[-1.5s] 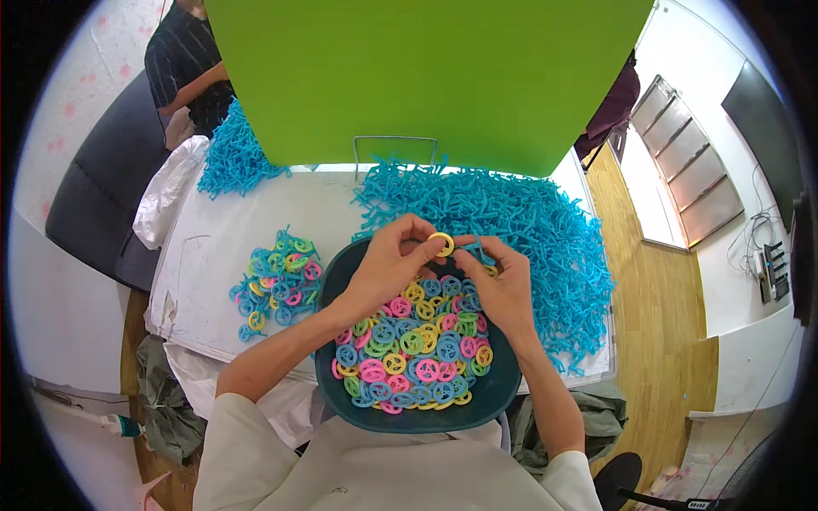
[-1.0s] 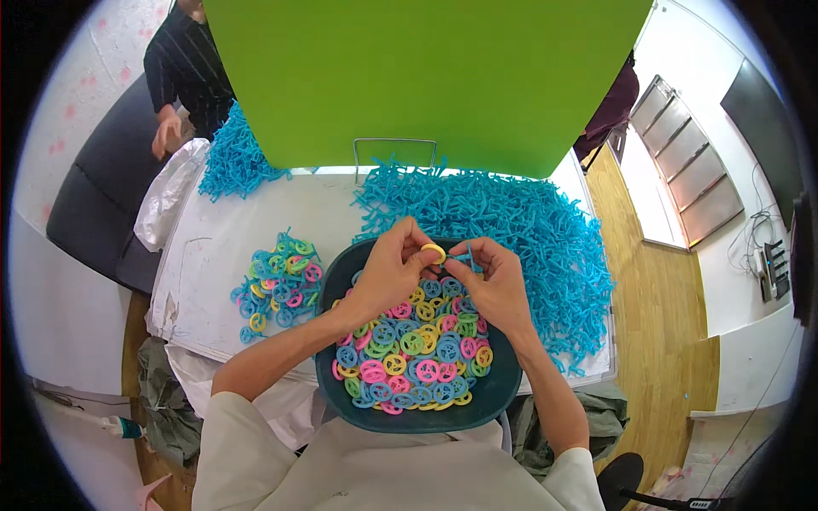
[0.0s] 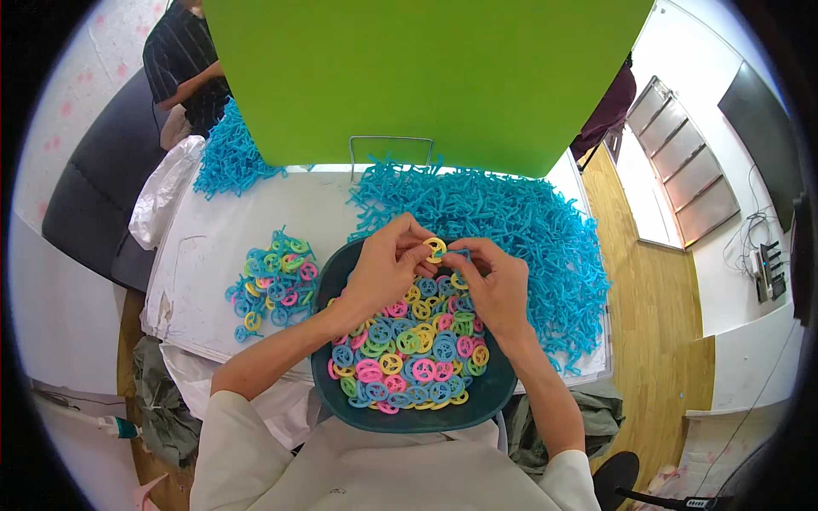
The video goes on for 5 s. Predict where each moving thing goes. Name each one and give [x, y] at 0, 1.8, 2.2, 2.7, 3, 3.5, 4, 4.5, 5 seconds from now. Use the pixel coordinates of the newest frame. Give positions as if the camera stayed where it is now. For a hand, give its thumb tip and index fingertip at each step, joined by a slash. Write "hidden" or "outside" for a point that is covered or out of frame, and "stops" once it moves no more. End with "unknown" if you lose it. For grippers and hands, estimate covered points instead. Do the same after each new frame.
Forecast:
yellow plastic wheel: [435, 249] [405, 224] [219, 248] [243, 258] stops
blue toy bike frame with yellow wheel: [458, 264] [421, 247] [223, 265] [233, 274] stops
blue toy bike frame: hidden hidden hidden [374, 207] [365, 199] [477, 231] [462, 245] [452, 257] [460, 247]
light blue plastic wheel: hidden hidden hidden hidden hidden hidden [418, 226] [424, 243] [437, 245]
left hand: [426, 247]/[431, 240] [397, 205]/[412, 204] [213, 234]/[220, 235] [370, 213]/[370, 201] [368, 206]/[363, 196] [430, 263]/[433, 249] [422, 239]/[415, 227] [423, 247]/[423, 243] [429, 243]/[448, 227]
right hand: [452, 257]/[455, 248] [444, 265]/[442, 239] [437, 263]/[432, 256] [436, 261]/[433, 256] [437, 263]/[434, 253] [469, 240]/[471, 231] [458, 254]/[461, 244] [449, 266]/[449, 256] [454, 253]/[452, 251]

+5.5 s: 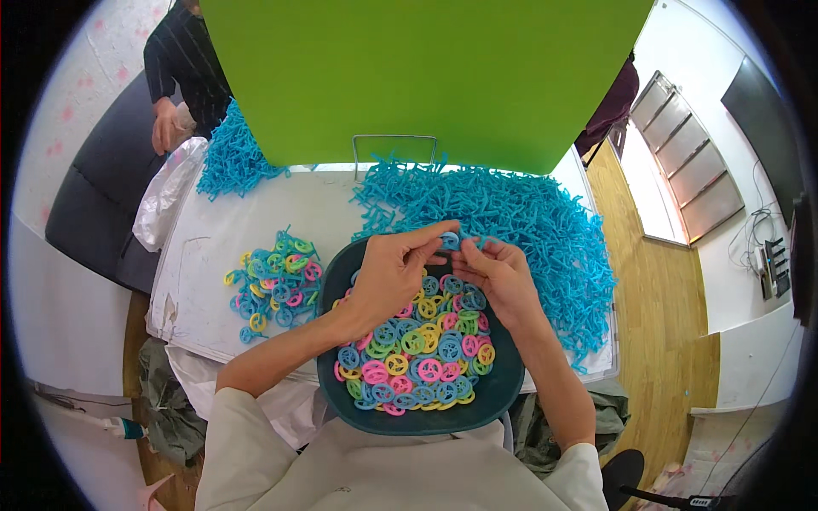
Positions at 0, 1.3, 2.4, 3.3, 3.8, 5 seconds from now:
light blue plastic wheel: [449, 240] hidden hidden [467, 272] [465, 269] [458, 282]
left hand: [437, 241]/[455, 227] [423, 288]/[434, 279] [426, 243]/[429, 243] [433, 239]/[448, 223] [432, 234]/[443, 224] [436, 239]/[441, 234]
right hand: [465, 242]/[457, 245] [471, 233]/[467, 218] [449, 247]/[448, 244] [464, 243]/[467, 237] [465, 243]/[466, 239] [458, 249]/[466, 246]

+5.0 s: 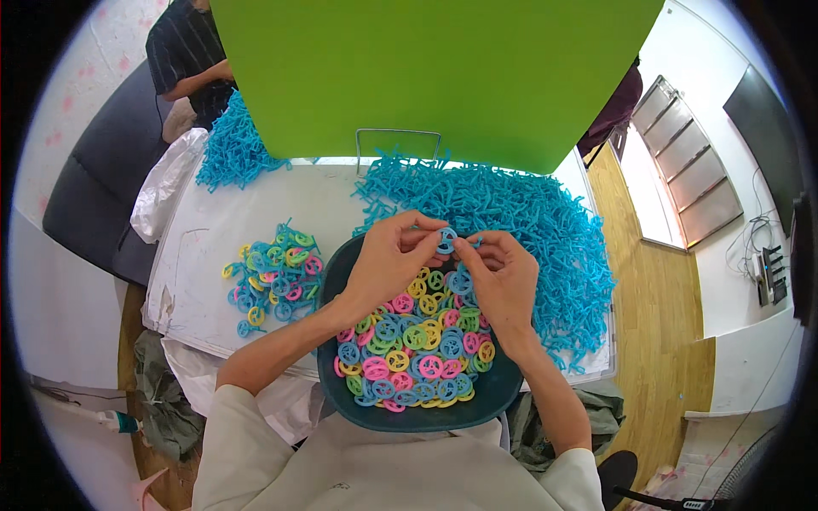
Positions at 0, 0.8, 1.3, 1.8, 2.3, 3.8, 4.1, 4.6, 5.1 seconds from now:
blue toy bike frame: [470, 244] [303, 192] [239, 264] [237, 269] hidden hidden hidden hidden hidden
light blue plastic wheel: [460, 278] [293, 223] [241, 277] hidden hidden hidden hidden hidden hidden
light blue plastic wheel: [445, 240] [292, 174] [232, 249] [226, 261] hidden hidden hidden hidden hidden
blue toy bike frame: hidden hidden hidden hidden [373, 206] [477, 229] [459, 241] [449, 252] [468, 244]
left hand: [440, 236]/[445, 230] [283, 171]/[292, 161] [225, 246]/[229, 243] [224, 250]/[237, 246] [370, 211]/[361, 205] [442, 283]/[456, 273] [438, 223]/[443, 223] [440, 237]/[438, 235] [440, 227]/[447, 227]
right hand: [461, 246]/[469, 243] [460, 252]/[460, 228] [452, 252]/[447, 242] [451, 255]/[446, 245] [449, 257]/[443, 246] [478, 240]/[483, 224] [471, 252]/[472, 239] [460, 260]/[458, 244] [458, 251]/[463, 238]

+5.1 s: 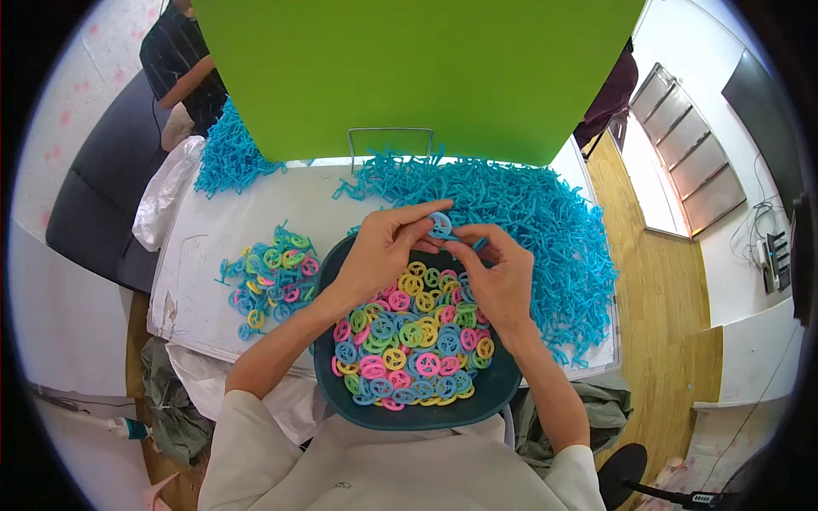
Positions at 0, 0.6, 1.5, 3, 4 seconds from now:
blue toy bike frame: [463, 239] [474, 237] [475, 227] [459, 240] [477, 238]
light blue plastic wheel: [438, 225] [448, 229] [467, 247] [462, 267] [467, 272]
light blue plastic wheel: hidden hidden [474, 291] [429, 232] [450, 230]
left hand: [433, 224]/[441, 223] [437, 231]/[447, 218] [454, 301]/[476, 286] [428, 230]/[423, 225] [443, 226]/[455, 219]
right hand: [453, 247]/[457, 233] [457, 242]/[459, 234] [487, 217]/[494, 190] [454, 248]/[451, 233] [466, 233]/[460, 233]

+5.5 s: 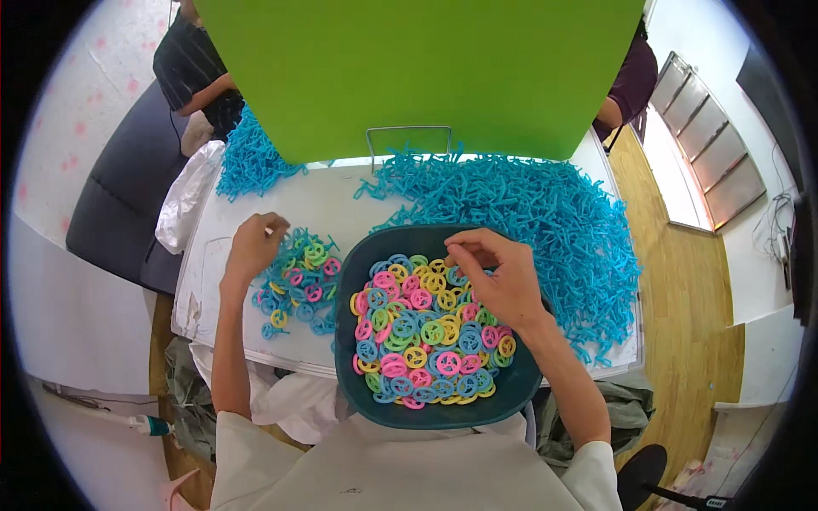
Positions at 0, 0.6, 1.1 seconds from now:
blue toy bike frame: [368, 189] [349, 180] [483, 239]
left hand: [281, 228]/[284, 221] [339, 184]/[332, 177] [455, 247]/[462, 237]
right hand: [458, 252]/[452, 242] [460, 248]/[458, 232] [490, 228]/[489, 217]

